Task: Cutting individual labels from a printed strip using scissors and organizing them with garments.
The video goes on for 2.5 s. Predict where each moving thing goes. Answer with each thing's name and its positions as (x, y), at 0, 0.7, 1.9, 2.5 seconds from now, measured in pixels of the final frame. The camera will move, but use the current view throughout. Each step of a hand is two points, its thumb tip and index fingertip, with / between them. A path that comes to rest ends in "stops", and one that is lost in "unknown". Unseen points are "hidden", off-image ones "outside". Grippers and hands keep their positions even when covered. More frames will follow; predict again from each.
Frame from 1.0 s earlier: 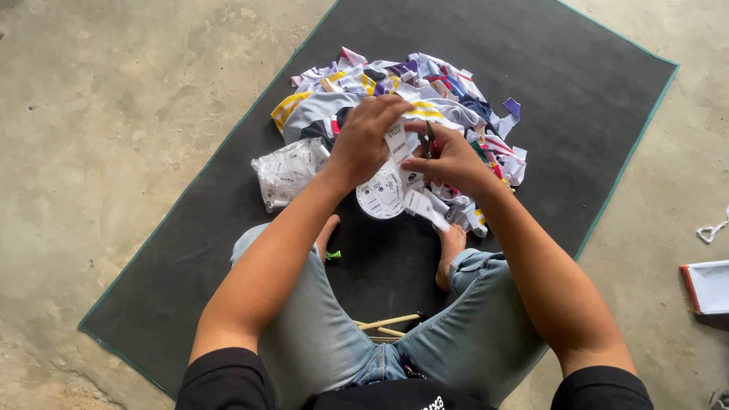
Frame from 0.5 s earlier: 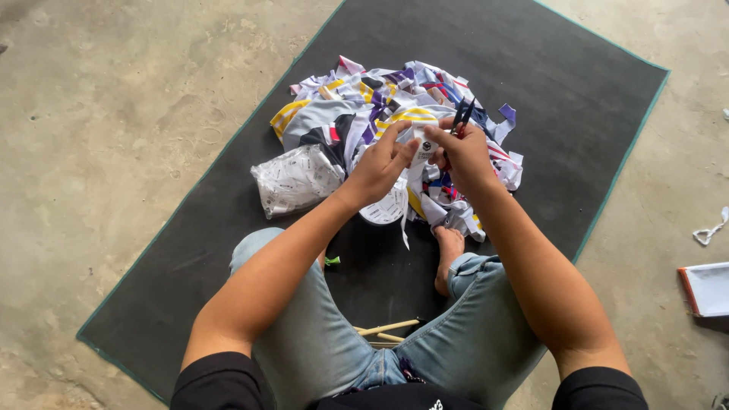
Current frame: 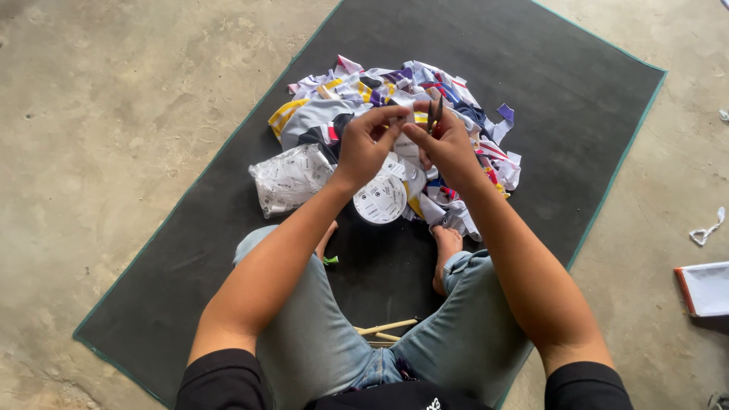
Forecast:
small black thread scissors: (434, 118) (416, 130) (436, 104) (445, 110)
white printed label strip: (406, 142) (373, 123) (394, 139) (399, 150)
left hand: (402, 122)/(411, 108) (358, 71)/(360, 66) (394, 132)/(404, 121) (394, 146)/(385, 143)
right hand: (407, 128)/(411, 108) (387, 153)/(383, 153) (408, 122)/(403, 124) (417, 141)/(416, 139)

